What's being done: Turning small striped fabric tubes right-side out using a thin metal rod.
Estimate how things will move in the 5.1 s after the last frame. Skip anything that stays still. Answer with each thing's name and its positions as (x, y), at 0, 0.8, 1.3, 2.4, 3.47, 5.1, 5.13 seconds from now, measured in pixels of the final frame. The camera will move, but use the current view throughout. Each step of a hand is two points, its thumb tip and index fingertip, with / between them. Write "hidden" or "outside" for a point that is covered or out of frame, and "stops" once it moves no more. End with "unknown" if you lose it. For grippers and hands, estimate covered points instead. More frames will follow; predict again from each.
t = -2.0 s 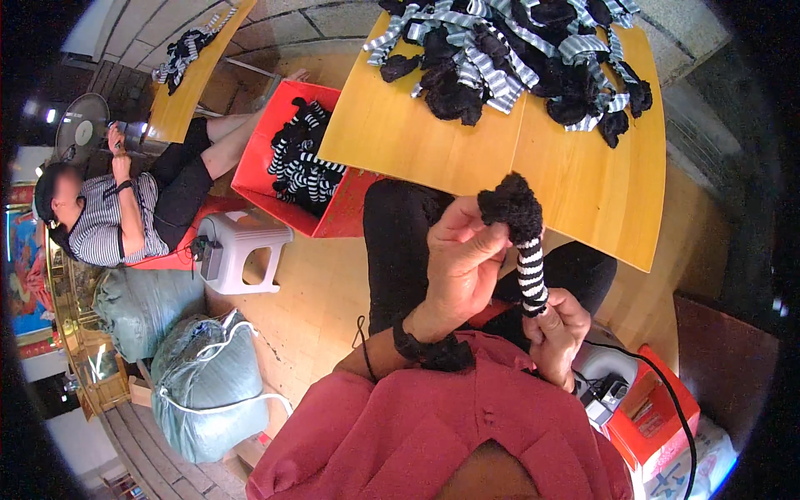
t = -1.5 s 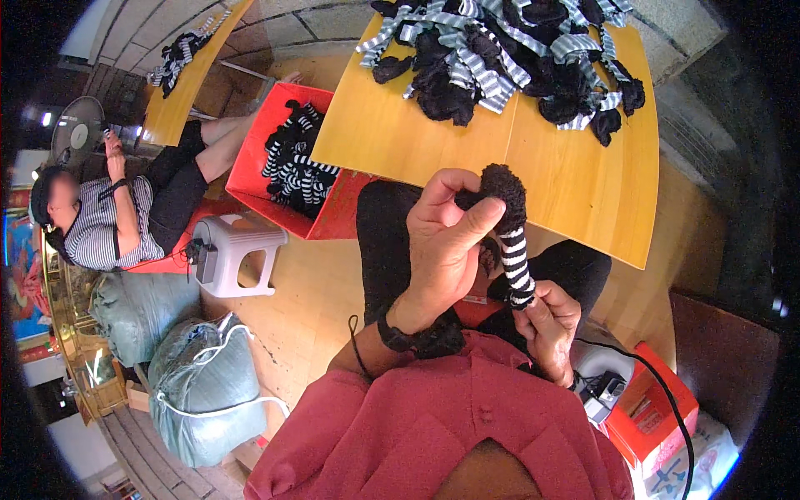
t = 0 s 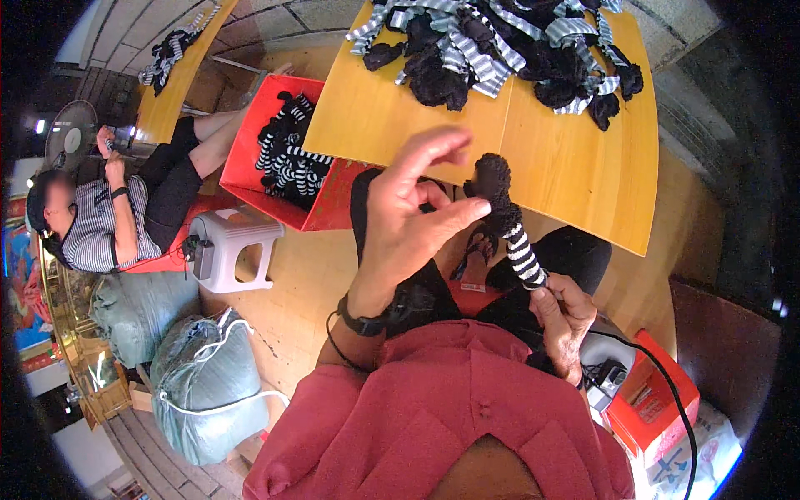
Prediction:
black-and-white striped fabric tube with black foot: (510, 225) (505, 228) (510, 227) (505, 233) (504, 233) (494, 380) (492, 381)
left hand: (483, 204)/(468, 142) (487, 205)/(481, 183) (501, 219)/(491, 214) (494, 213)/(500, 201) (496, 215)/(497, 214) (461, 404)/(470, 362) (455, 407)/(464, 367)
right hand: (536, 292)/(537, 285) (539, 292)/(544, 285) (535, 285)/(536, 274) (531, 286)/(535, 262) (526, 289)/(524, 269) (526, 391)/(533, 376) (525, 392)/(531, 378)

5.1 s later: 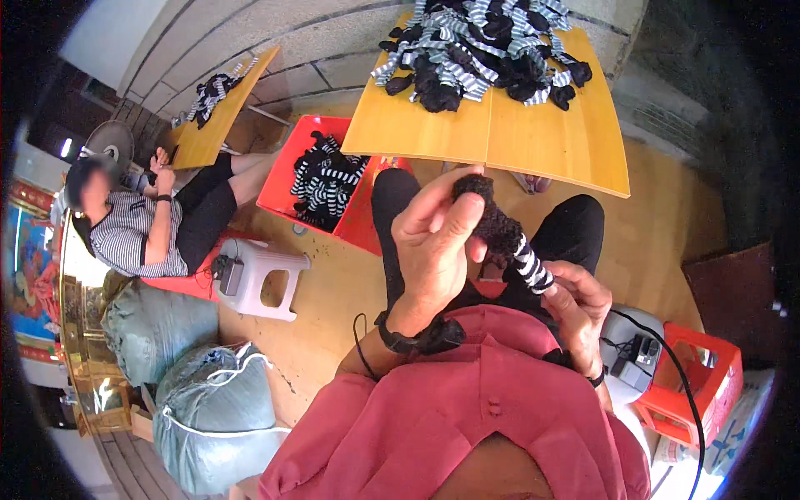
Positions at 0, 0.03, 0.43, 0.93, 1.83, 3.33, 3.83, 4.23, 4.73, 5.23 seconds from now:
black-and-white striped fabric tube with black foot: (506, 236) (504, 237) (513, 247) (493, 246) (492, 246) (508, 231) (485, 223) (492, 215) (499, 207) (503, 206)
left hand: (473, 197)/(471, 169) (469, 198)/(468, 172) (489, 221)/(486, 216) (470, 217)/(467, 187) (470, 228)/(471, 220) (431, 194)/(450, 177) (455, 195)/(459, 179) (460, 195)/(447, 178) (482, 205)/(466, 202) (492, 212)/(474, 198)
right hand: (547, 290)/(548, 269) (547, 292)/(548, 272) (547, 293)/(545, 279) (539, 286)/(539, 266) (525, 285)/(525, 259) (536, 276)/(531, 257) (528, 286)/(517, 274) (531, 284)/(518, 281) (531, 279)/(528, 259) (534, 275)/(533, 251)

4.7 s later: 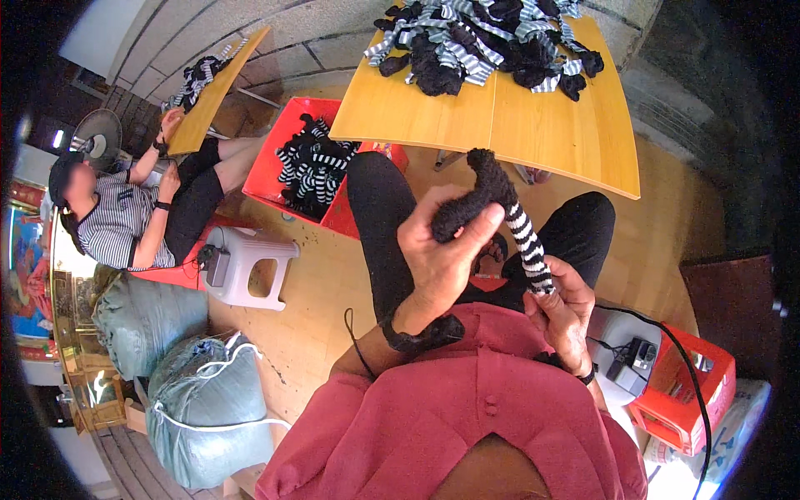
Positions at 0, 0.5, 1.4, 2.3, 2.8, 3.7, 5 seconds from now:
black-and-white striped fabric tube with black foot: (508, 206) (513, 206) (511, 236) (536, 187) (503, 197) (458, 182) hidden
thin metal rod: hidden hidden hidden hidden hidden (454, 162) (490, 190)
left hand: (490, 206)/(471, 201) (502, 216)/(481, 197) (502, 212)/(523, 207) (461, 190)/(478, 167) (485, 183)/(508, 175) (435, 154)/(462, 154) (316, 134)/(317, 132)
right hand: (537, 287)/(534, 264) (541, 283)/(542, 257) (534, 300)/(526, 266) (552, 272)/(553, 251) (535, 277)/(531, 256) (470, 228)/(478, 222) (497, 239)/(487, 244)

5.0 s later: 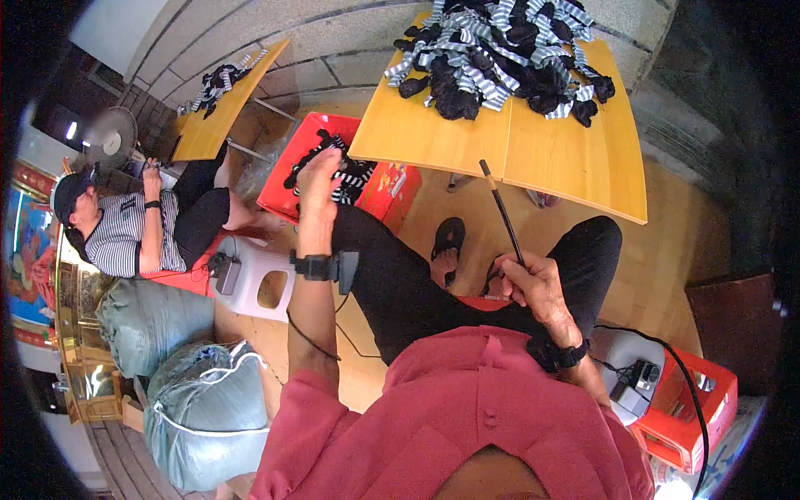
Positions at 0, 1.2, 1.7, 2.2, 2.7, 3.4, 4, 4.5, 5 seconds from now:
thin metal rod: (504, 215) (529, 210) (554, 179) (569, 179) (543, 162) (547, 160) (558, 170) stops
black-and-white striped fabric tube with black foot: hidden (461, 101) (470, 137) (501, 200) (517, 250) (496, 244) (505, 248) (510, 250) (507, 244)
left hand: (336, 152)/(337, 150) (464, 117)/(464, 108) (449, 123)/(458, 113) (476, 173)/(486, 165) (513, 236)/(510, 219) (495, 238)/(492, 226) (499, 247)/(490, 236) (505, 260)/(503, 252) (505, 264)/(506, 257)
right hand: (509, 262)/(499, 267) (525, 258)/(517, 262) (539, 235)/(530, 231) (542, 237)/(536, 234) (530, 205)/(522, 216) (562, 182)/(565, 177) (521, 248)/(518, 251) (517, 261)/(514, 263) (517, 267)/(517, 268)

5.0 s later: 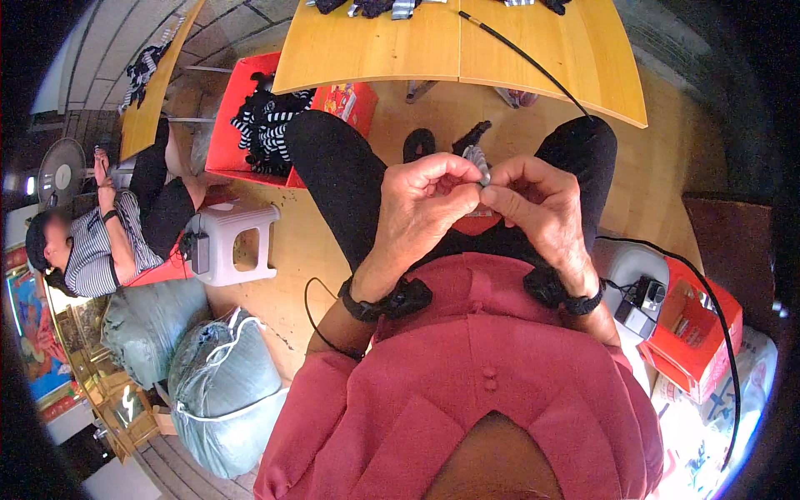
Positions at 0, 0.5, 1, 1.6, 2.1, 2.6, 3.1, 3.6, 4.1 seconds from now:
black-and-white striped fabric tube with black foot: (475, 160) (487, 181) (505, 181) (503, 165) (520, 166) (493, 168) (497, 183) (519, 172) (504, 174)
left hand: (476, 186)/(476, 176) (490, 192)/(482, 182) (485, 181)/(480, 174) (501, 196)/(494, 180) (490, 187)/(489, 174) (492, 192)/(488, 184) (490, 195)/(481, 179) (497, 196)/(490, 174) (487, 188)/(477, 170)
right hand: (493, 189)/(493, 189) (497, 192)/(496, 187) (509, 201)/(517, 193) (525, 196)/(521, 184) (515, 208)/(523, 196) (492, 222)/(511, 197) (508, 204)/(506, 193) (532, 192)/(526, 179) (524, 203)/(531, 190)

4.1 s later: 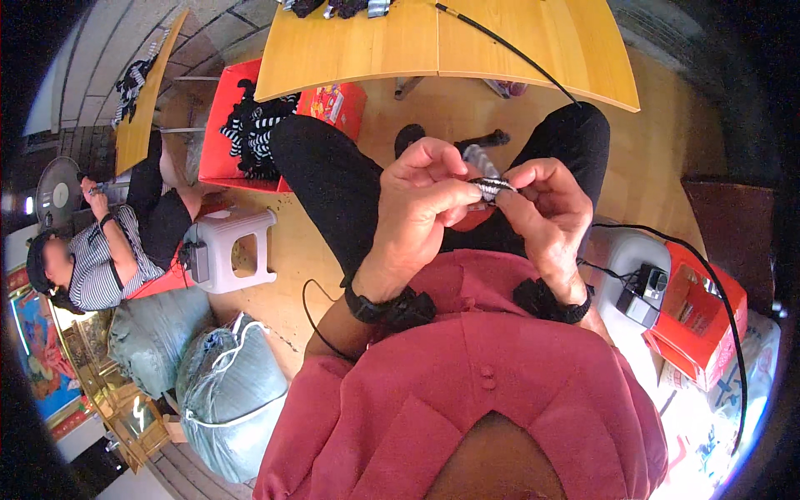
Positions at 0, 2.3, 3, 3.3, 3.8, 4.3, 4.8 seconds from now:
black-and-white striped fabric tube with black foot: (484, 169) (486, 189) (493, 179) (500, 201) (493, 181) (488, 198) (482, 196)
left hand: (467, 184)/(455, 166) (470, 203)/(464, 187) (471, 192)/(468, 176) (481, 198)/(477, 187) (470, 174)/(467, 156) (472, 198)/(473, 155) (472, 174)/(465, 162)
right hand: (507, 197)/(514, 183) (514, 185)/(515, 176) (509, 189)/(513, 182) (521, 171)/(526, 166) (514, 173)/(517, 165) (526, 163)/(528, 158) (512, 169)/(513, 162)

